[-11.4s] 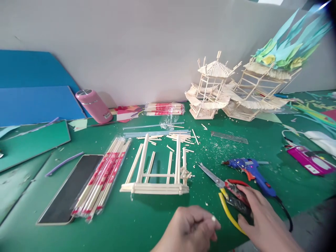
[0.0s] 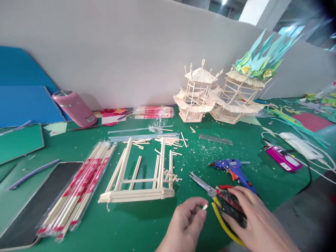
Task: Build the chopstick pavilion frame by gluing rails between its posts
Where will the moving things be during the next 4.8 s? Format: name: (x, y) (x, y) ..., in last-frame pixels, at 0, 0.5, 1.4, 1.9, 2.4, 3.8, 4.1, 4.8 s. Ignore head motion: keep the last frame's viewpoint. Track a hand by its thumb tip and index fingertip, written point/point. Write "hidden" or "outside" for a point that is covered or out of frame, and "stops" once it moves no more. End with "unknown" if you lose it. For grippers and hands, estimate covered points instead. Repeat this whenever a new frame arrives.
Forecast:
short wooden chopstick rail: (205, 207) (182, 196) (136, 172) (137, 177) (134, 177) (144, 177) stops
snips with red and yellow handles: (214, 193) (198, 198) stops

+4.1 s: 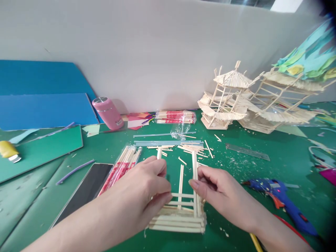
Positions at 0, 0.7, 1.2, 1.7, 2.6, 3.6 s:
short wooden chopstick rail: (182, 195) (183, 195) (175, 197) (170, 195) (171, 192) (172, 192)
left hand: (165, 192)/(159, 211) (167, 191)/(162, 208) (167, 199)/(172, 199) (159, 215)/(164, 179) (162, 210)/(165, 177) (161, 209)/(164, 177)
right hand: (190, 183)/(206, 193) (198, 178)/(204, 183) (186, 194)/(184, 205) (185, 194)/(190, 209) (184, 189)/(192, 205) (181, 191)/(190, 202)

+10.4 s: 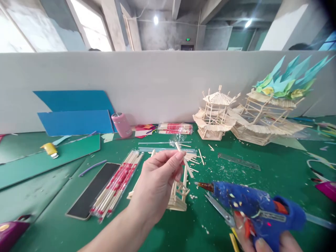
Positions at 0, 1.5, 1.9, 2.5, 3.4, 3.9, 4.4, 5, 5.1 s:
short wooden chopstick rail: (185, 160) (186, 163) (183, 165) (181, 171) (160, 171) (158, 179) (157, 180) (155, 180) (154, 179)
left hand: (186, 153)/(186, 159) (188, 156)/(188, 163) (185, 158)/(184, 166) (182, 165)/(182, 172) (137, 170)/(139, 173) (151, 166)/(148, 180) stops

